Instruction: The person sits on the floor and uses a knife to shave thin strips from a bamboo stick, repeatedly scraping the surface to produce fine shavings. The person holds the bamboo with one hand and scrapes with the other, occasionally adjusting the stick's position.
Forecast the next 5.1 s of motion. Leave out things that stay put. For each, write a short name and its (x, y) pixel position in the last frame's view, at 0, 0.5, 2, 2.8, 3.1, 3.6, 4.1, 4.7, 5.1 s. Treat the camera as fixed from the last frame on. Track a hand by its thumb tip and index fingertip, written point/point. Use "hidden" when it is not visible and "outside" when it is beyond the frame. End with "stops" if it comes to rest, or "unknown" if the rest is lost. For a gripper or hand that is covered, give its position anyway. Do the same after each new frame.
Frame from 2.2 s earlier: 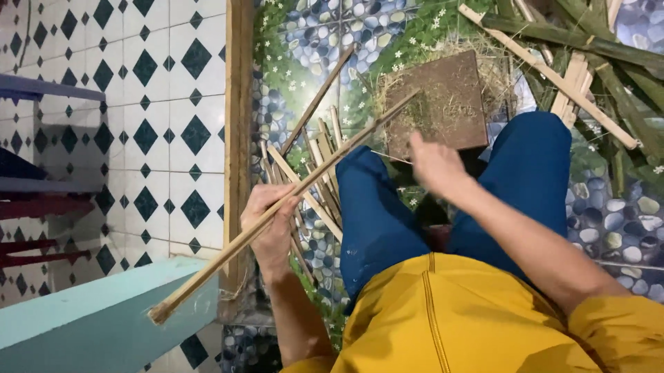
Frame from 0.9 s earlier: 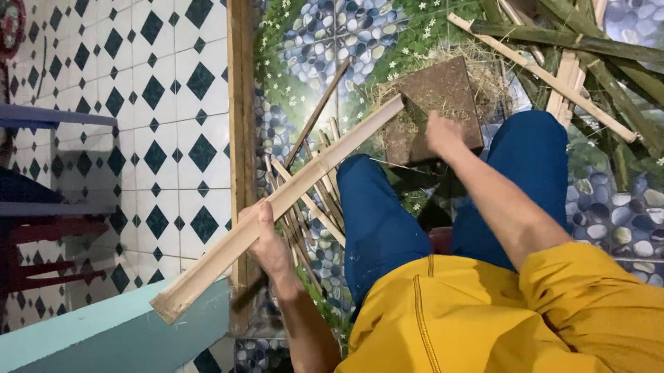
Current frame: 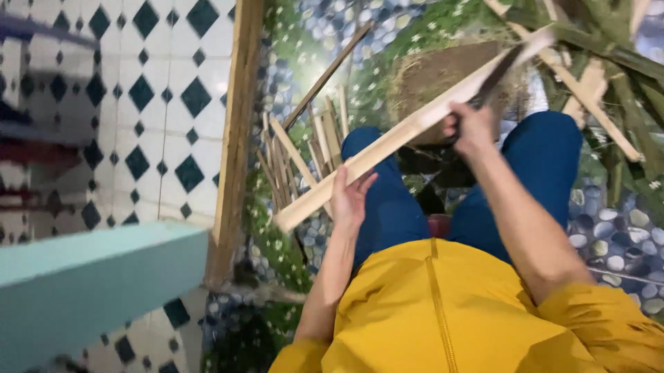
long split bamboo strip: (415, 124) (487, 97) (415, 138) (418, 142) (415, 146) (405, 157) (400, 166) (402, 159) (402, 159)
dark-bladed knife: (483, 93) (609, 84) (408, 171) (425, 154) (450, 110) (425, 132) (464, 78) (432, 126) (469, 72)
left hand: (341, 167)/(351, 160) (324, 148)/(320, 142) (390, 185)/(397, 190) (399, 195)/(398, 183) (393, 199)/(392, 186) (375, 218)/(377, 206) (366, 233)/(366, 217) (362, 229)/(364, 203) (361, 230)/(364, 205)
right hand: (451, 103)/(455, 109) (577, 76)/(625, 63) (415, 180)/(431, 175) (431, 163)/(451, 158) (452, 120)/(468, 125) (421, 141)/(442, 141) (465, 80)/(482, 98) (436, 133)/(458, 136) (472, 82)/(496, 95)

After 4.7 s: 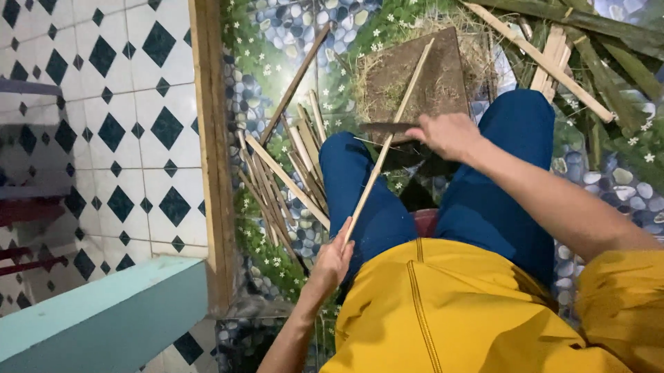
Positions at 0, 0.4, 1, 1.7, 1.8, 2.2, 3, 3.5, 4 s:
long split bamboo strip: (378, 166) (378, 166) (371, 172) (370, 176) (372, 177) (368, 189) (367, 182) (373, 174) (370, 176)
dark-bladed knife: (403, 127) (430, 68) (405, 142) (451, 65) (449, 61) (447, 76) (432, 81) (411, 126) (426, 81)
right hand: (407, 134)/(430, 133) (434, 78)/(459, 86) (412, 151)/(432, 147) (456, 70)/(479, 81) (453, 68)/(472, 83) (455, 84)/(467, 91) (436, 90)/(456, 92) (415, 134)/(428, 136) (427, 89)/(449, 96)

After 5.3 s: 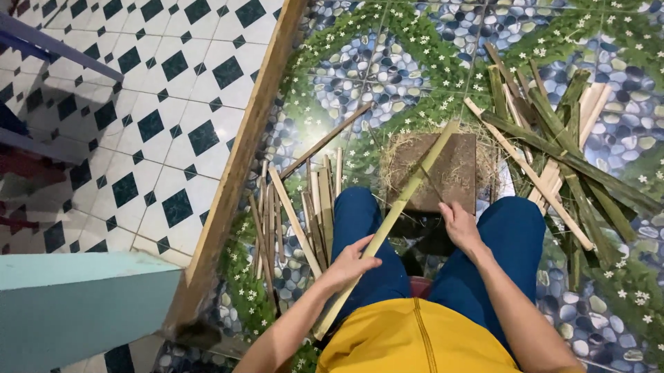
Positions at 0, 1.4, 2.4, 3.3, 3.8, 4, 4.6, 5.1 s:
long split bamboo strip: (388, 225) (381, 226) (424, 213) (412, 221) (408, 219) (400, 221) (402, 225) (423, 211)
dark-bladed knife: (438, 194) (439, 161) (478, 176) (466, 181) (465, 178) (450, 185) (448, 186) (481, 170)
left hand: (383, 260)/(375, 235) (359, 270)/(365, 264) (396, 253)/(408, 248) (406, 240)/(407, 244) (400, 242)/(397, 246) (396, 238)/(394, 246) (400, 252)/(396, 245) (385, 273)/(386, 262)
right hand: (441, 207)/(444, 213) (437, 169)/(450, 179) (450, 178)/(457, 179) (432, 188)/(441, 194) (430, 191)/(440, 194) (413, 201)/(426, 202) (415, 203)/(427, 205) (448, 182)/(456, 188)

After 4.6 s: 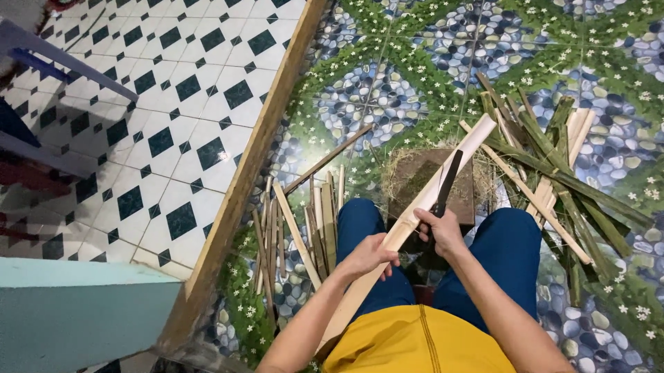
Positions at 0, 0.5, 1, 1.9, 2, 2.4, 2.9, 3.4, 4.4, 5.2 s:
long split bamboo strip: (402, 230) (422, 216) (414, 210) (410, 213) (409, 214) (407, 210) (405, 213) (392, 226) (373, 253) (305, 246)
dark-bladed knife: (444, 194) (474, 179) (424, 218) (439, 204) (421, 218) (425, 210) (416, 217) (440, 193) (460, 170) (471, 205)
left hand: (400, 254)/(396, 249) (386, 273)/(387, 264) (402, 245)/(403, 243) (394, 249)/(397, 254) (396, 246)/(399, 254) (389, 241)/(394, 253) (383, 244)/(389, 254) (364, 262)/(369, 274) (338, 301)/(342, 316) (310, 296)/(299, 282)
right hand: (413, 210)/(425, 212) (444, 191)/(451, 197) (430, 218)/(433, 222) (434, 211)/(448, 223) (425, 226)/(437, 236) (427, 220)/(438, 230) (420, 223)/(431, 230) (436, 208)/(440, 207) (462, 170)/(470, 190) (476, 207)/(464, 223)

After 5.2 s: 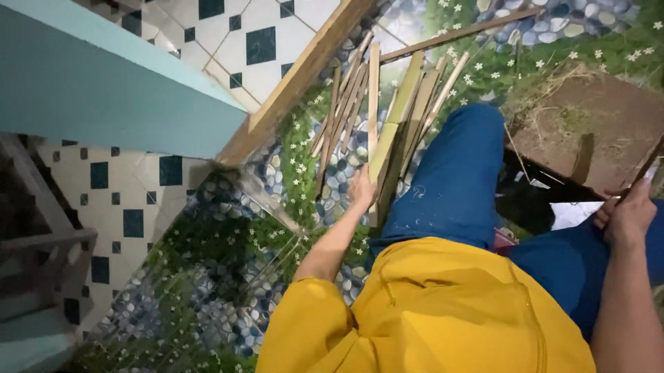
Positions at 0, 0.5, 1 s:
dark-bladed knife: (641, 174) (627, 179) (652, 185)
left hand: (373, 181)/(368, 164) (389, 186)/(375, 184) (377, 190)/(379, 196)

